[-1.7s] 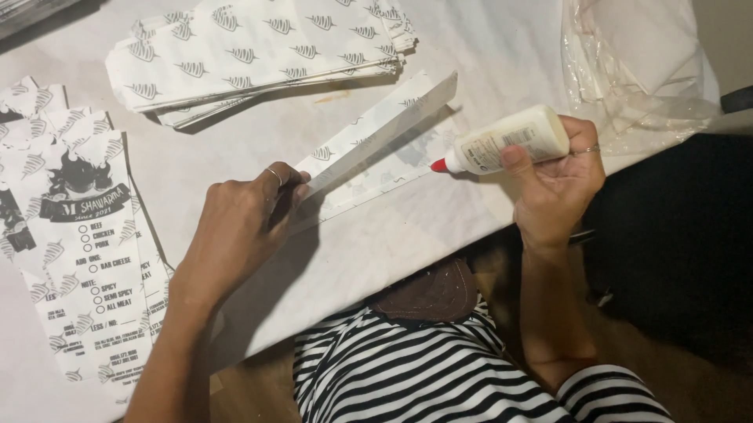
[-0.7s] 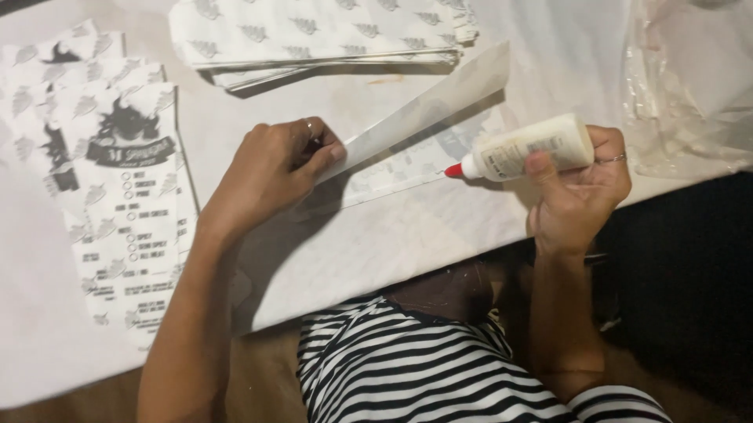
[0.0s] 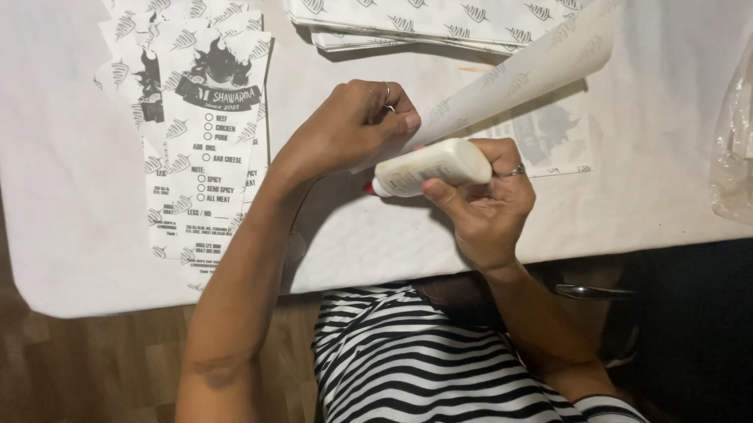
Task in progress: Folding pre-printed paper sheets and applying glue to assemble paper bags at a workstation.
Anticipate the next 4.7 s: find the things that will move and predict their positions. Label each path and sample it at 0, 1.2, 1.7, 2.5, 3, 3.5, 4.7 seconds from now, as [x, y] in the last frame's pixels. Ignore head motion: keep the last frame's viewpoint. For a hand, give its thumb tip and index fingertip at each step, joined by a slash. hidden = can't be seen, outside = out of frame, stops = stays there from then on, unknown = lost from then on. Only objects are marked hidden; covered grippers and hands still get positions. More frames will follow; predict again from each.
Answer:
white glue bottle with red nozzle: [429, 168] [713, 157] [716, 163] [716, 163] [716, 163] [716, 163] [643, 194]
printed white paper bag: [488, 123] [503, 137] [523, 132] [515, 138] [490, 241] [443, 76] [447, 28]
printed white paper bag: [205, 147] [205, 147] [205, 147] [205, 147] [205, 147] [219, 170] [480, 142]
left hand: [410, 119]/[405, 130] [441, 195]/[454, 172] [444, 179]/[451, 174] [432, 213]/[428, 180] [447, 256]/[481, 236] [199, 191]/[153, 175] [422, 160]/[413, 165]
right hand: [437, 181]/[469, 152] [681, 158]/outside [543, 174]/[545, 174] [545, 207]/[590, 158] [574, 119]/[584, 102] [515, 98]/[500, 77] [635, 206]/[694, 180]

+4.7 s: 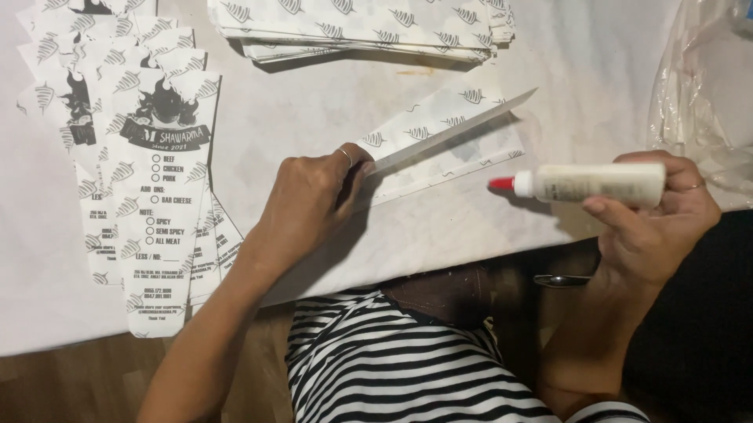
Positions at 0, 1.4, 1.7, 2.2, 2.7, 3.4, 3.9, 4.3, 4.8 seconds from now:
white glue bottle with red nozzle: [588, 184] [592, 149] [486, 172] [379, 205] [665, 151] [636, 141] stops
printed white paper bag: [429, 143] [430, 146] [423, 144] [428, 132] [411, 154] [414, 155] [410, 155] [413, 155] [403, 159]
left hand: [368, 166]/[361, 172] [362, 159]/[354, 172] [355, 148]/[357, 166] [350, 147]/[358, 154] [373, 198]/[377, 197] [382, 198]/[384, 200] [385, 205]/[390, 200] [395, 221]/[400, 198] [346, 240]/[332, 232]
right hand: [581, 196]/[632, 167] [596, 137]/[636, 136] [487, 175]/[518, 158] [382, 217]/[406, 177] [649, 172]/[673, 144] [623, 175]/[660, 182] [478, 170]/[477, 171] [421, 244]/[425, 186] [497, 197]/[516, 159]

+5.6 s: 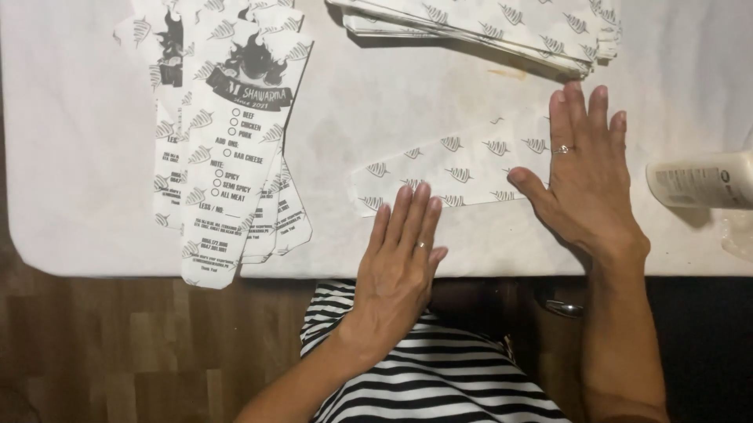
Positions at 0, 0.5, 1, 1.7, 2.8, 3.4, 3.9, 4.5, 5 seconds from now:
white glue bottle with red nozzle: [704, 180] [704, 180] [704, 180] [704, 180] outside outside outside [713, 307] [521, 265]
printed white paper bag: [482, 161] [488, 165] [471, 169] [479, 90] [612, 86] stops
printed white paper bag: [229, 150] [229, 150] [229, 150] [393, 215] [550, 176] [603, 232] [619, 229] [614, 233] [623, 232]
left hand: [442, 240]/[439, 199] [479, 186]/[482, 140] [385, 211]/[351, 161] [356, 228]/[349, 176] [482, 214]/[497, 198] [518, 228]/[508, 219] [517, 214]/[505, 218] [512, 210]/[504, 227] [516, 206]/[513, 218]
right hand: [509, 167]/[560, 93] [498, 177]/[555, 92] [515, 148]/[589, 88] [520, 124]/[527, 94] outside outside outside [744, 322]/outside [546, 280]/[588, 264]

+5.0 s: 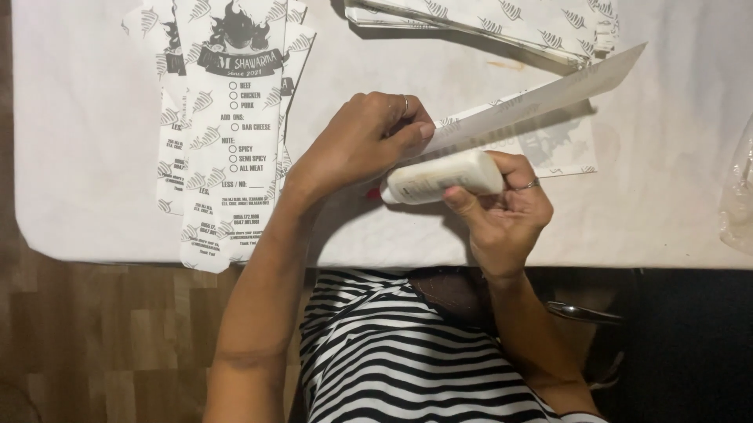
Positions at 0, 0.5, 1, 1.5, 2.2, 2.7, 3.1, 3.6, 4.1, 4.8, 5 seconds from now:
white glue bottle with red nozzle: [440, 179] [750, 193] [711, 189] [696, 189] stops
printed white paper bag: [512, 129] [489, 139] [498, 137] [483, 223] [544, 283] [553, 258] [493, 180] [493, 181] [488, 183] stops
left hand: [423, 127]/[422, 138] [453, 186]/[448, 163] [461, 182]/[469, 155] [447, 278]/[464, 221] [464, 270]/[431, 285] [466, 244]/[464, 239] [438, 213]/[448, 190] [463, 263]/[478, 209] [463, 273]/[479, 214] [453, 203]/[469, 159] [400, 207]/[408, 189]
right hand: [463, 185]/[488, 162] [735, 228]/outside [665, 184]/outside [749, 248]/outside [601, 253]/[619, 249] [633, 236]/[632, 240] [548, 222]/[553, 225] [481, 270]/[507, 209] [485, 244]/[498, 165] [529, 196]/[567, 138] [527, 196]/[566, 137]

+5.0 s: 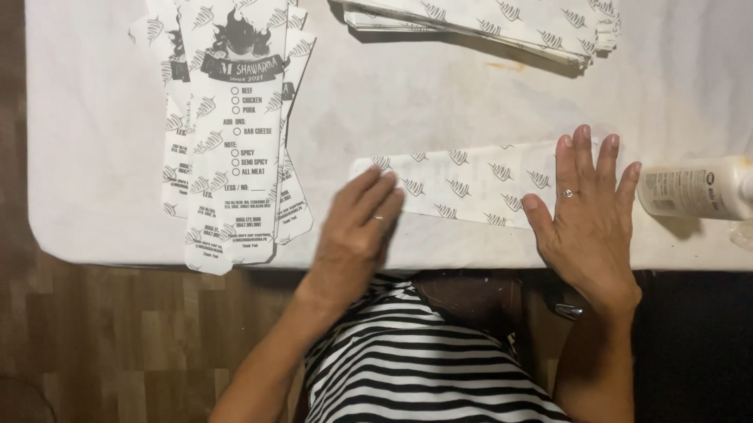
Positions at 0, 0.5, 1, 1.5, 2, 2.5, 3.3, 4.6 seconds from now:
white glue bottle with red nozzle: [697, 188] [697, 188] [697, 188] [697, 188] [697, 188] [697, 188] [728, 199] [689, 156]
printed white paper bag: [485, 183] [479, 181] [483, 183] [484, 183] [485, 187] [473, 66] [498, 23] [498, 23]
printed white paper bag: [231, 132] [231, 132] [231, 132] [231, 132] [231, 132] [308, 168] [479, 141] [502, 129]
left hand: [401, 206]/[408, 189] [377, 203]/[379, 196] [480, 193]/[484, 166] [399, 208]/[389, 156] [489, 283]/[490, 173] [281, 169]/[272, 127] [443, 185]/[443, 162] [444, 140]/[434, 144]
right hand: [529, 195]/[568, 136] [528, 197]/[567, 134] [529, 201]/[567, 135] [526, 207]/[576, 137] [527, 141]/[570, 70] [516, 97]/[512, 88] [683, 199]/[740, 180] [699, 140]/[738, 149]

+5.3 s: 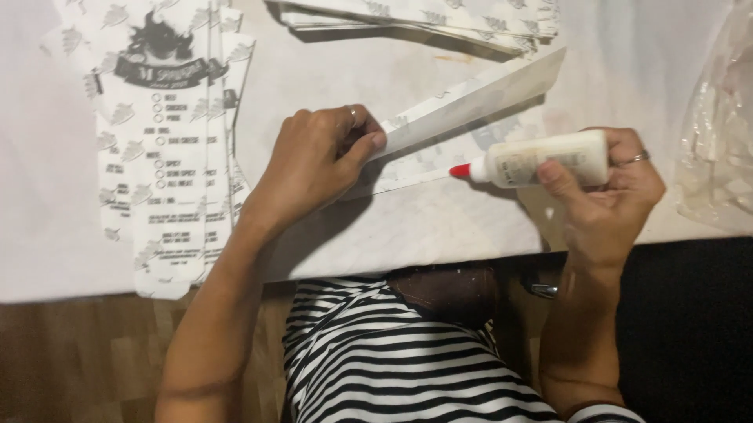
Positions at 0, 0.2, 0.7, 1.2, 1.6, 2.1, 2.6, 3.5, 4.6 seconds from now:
white glue bottle with red nozzle: [538, 161] [461, 179] [548, 157] [673, 188] [672, 170] stops
printed white paper bag: [453, 132] [453, 127] [456, 132] [437, 141] [435, 140] [441, 252] [457, 313] [434, 190] [437, 197]
left hand: [379, 138]/[377, 149] [374, 136]/[374, 146] [380, 150]/[381, 162] [375, 188]/[382, 169] [385, 204]/[372, 168] [378, 267]/[375, 261] [387, 308]/[382, 297] [370, 227]/[376, 221] [407, 272]/[415, 234]
right hand: [540, 158]/[571, 148] [463, 182]/[490, 161] [594, 160]/[576, 130] [641, 167]/[710, 169] [622, 143]/[728, 147] [545, 322]/[527, 254] [535, 300]/[546, 292] [503, 227]/[502, 228] [494, 203]/[513, 152]

